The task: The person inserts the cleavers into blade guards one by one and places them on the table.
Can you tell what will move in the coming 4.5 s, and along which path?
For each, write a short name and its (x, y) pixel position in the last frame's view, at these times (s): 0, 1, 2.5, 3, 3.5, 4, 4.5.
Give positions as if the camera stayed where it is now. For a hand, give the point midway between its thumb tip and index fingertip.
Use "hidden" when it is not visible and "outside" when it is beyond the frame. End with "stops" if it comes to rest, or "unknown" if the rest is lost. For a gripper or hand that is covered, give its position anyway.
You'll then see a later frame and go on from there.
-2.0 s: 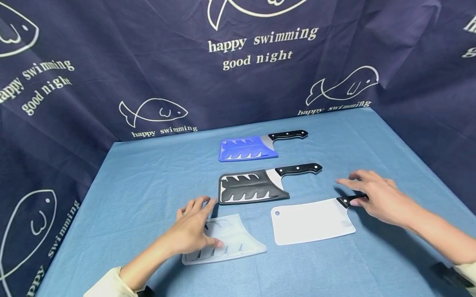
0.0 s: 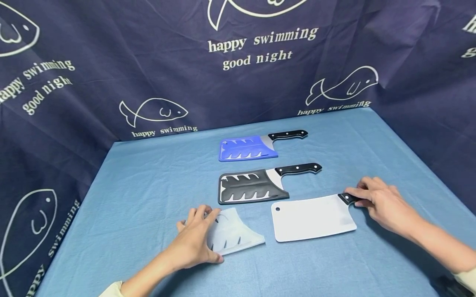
steel cleaver with black handle: (327, 214) (333, 188) (322, 193) (321, 195) (319, 198) (310, 203) (287, 207)
translucent white blade guard: (220, 233) (213, 209) (218, 211) (219, 214) (219, 215) (224, 216) (234, 216)
left hand: (226, 234) (218, 211) (223, 213) (224, 214) (222, 215) (226, 216) (239, 216)
right hand: (357, 196) (378, 177) (365, 179) (365, 180) (364, 180) (350, 183) (333, 190)

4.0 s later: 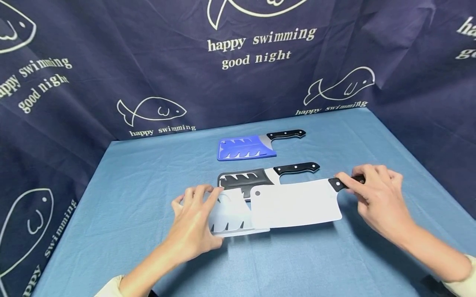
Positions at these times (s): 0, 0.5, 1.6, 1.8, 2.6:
steel cleaver with black handle: (309, 201) (286, 206) (265, 214) (266, 218) hidden
translucent white blade guard: (224, 214) (233, 215) (251, 218) (251, 221) hidden
left hand: (225, 214) (238, 214) (254, 219) (256, 222) unknown
right hand: (348, 181) (332, 188) (303, 195) (300, 198) unknown

